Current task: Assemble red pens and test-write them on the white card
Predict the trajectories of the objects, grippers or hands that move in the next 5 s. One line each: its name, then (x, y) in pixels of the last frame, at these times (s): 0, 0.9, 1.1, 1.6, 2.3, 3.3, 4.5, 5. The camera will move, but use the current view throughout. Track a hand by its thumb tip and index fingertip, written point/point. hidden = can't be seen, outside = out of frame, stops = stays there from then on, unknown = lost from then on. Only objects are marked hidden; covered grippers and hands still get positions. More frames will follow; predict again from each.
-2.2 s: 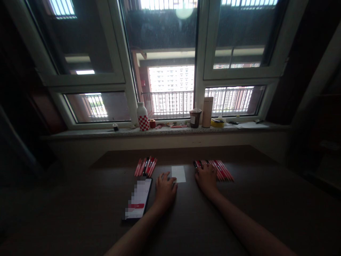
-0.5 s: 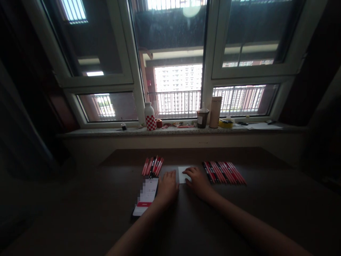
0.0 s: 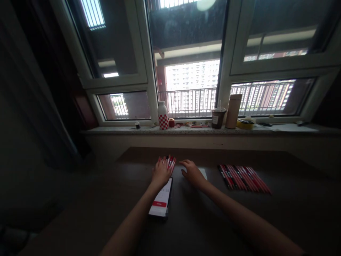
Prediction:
bunch of red and black pens: (167, 163) (170, 163) (172, 163) (177, 166) stops
red pen barrel: hidden hidden hidden hidden hidden (186, 174) (203, 190) (203, 188)
left hand: (170, 166)/(168, 158) (170, 165)/(171, 159) (173, 165)/(174, 159) (178, 167)/(178, 162) (181, 168)/(182, 162) (183, 169)/(182, 163) (200, 185)/(200, 178) (201, 191)/(203, 187)
right hand: (184, 169)/(178, 163) (176, 168)/(171, 164) (179, 167)/(174, 164) (184, 170)/(179, 166) (186, 173)/(184, 172) (188, 172)/(184, 171) (211, 185)/(207, 185) (210, 187)/(207, 186)

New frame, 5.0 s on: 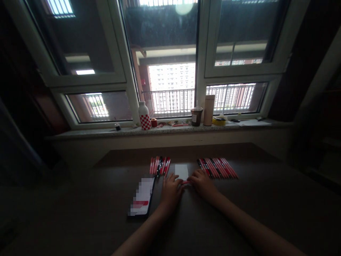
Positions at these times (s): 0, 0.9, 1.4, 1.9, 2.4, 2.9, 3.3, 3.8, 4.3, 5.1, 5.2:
left hand: (182, 186)/(184, 182) (182, 183)/(183, 175) (181, 182)/(183, 182) (179, 183)/(184, 183) (175, 184)/(181, 184) (180, 182)/(183, 178) (177, 183)/(184, 182) (181, 181)/(183, 177) (179, 180)/(182, 180) (180, 179)/(181, 182) (182, 180)/(182, 179)

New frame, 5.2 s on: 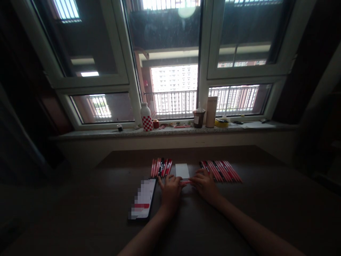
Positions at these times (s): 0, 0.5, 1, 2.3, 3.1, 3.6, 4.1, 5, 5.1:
red pen barrel: (184, 181) (185, 181) (185, 181) (185, 181) (184, 180) (183, 181) (181, 179) (178, 180) (178, 180)
left hand: (184, 183)/(183, 182) (182, 183)/(184, 183) (183, 185)/(185, 182) (182, 182)/(184, 182) (180, 182)/(183, 181) (179, 181)/(182, 181) (178, 181)/(180, 180) (178, 182)/(176, 181) (178, 183)/(177, 181)
right hand: (191, 182)/(188, 180) (191, 182)/(189, 180) (191, 182)/(188, 180) (193, 181)/(188, 178) (193, 179)/(189, 176) (197, 177)/(192, 175) (201, 176)/(195, 173) (196, 177)/(193, 175) (195, 178)/(192, 176)

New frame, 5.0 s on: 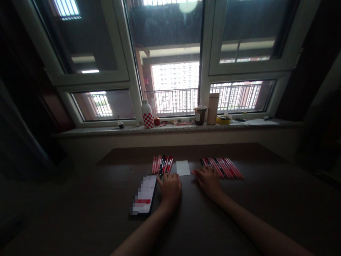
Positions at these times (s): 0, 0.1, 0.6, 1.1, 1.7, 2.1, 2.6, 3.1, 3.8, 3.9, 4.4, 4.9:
left hand: (179, 179)/(177, 178) (179, 179)/(178, 178) (180, 179)/(178, 176) (188, 185)/(189, 181) (188, 185)/(190, 179) (188, 185)/(190, 179) (187, 184)/(189, 179) (188, 184)/(189, 180) (187, 183)/(189, 180) (187, 183)/(189, 180) (187, 184)/(189, 180) (190, 187)/(191, 179)

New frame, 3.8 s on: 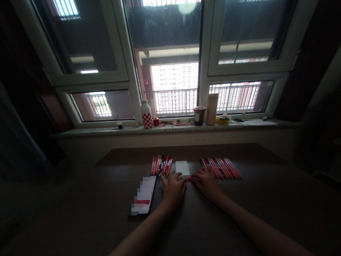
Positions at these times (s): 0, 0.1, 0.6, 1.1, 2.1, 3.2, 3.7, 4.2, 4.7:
left hand: (186, 184)/(188, 180) (186, 183)/(188, 180) (186, 184)/(188, 180) (189, 187)/(190, 180) (189, 187)/(191, 178) (189, 186)/(191, 178) (186, 183)/(185, 173) (181, 182)/(179, 175) (178, 180)/(174, 176)

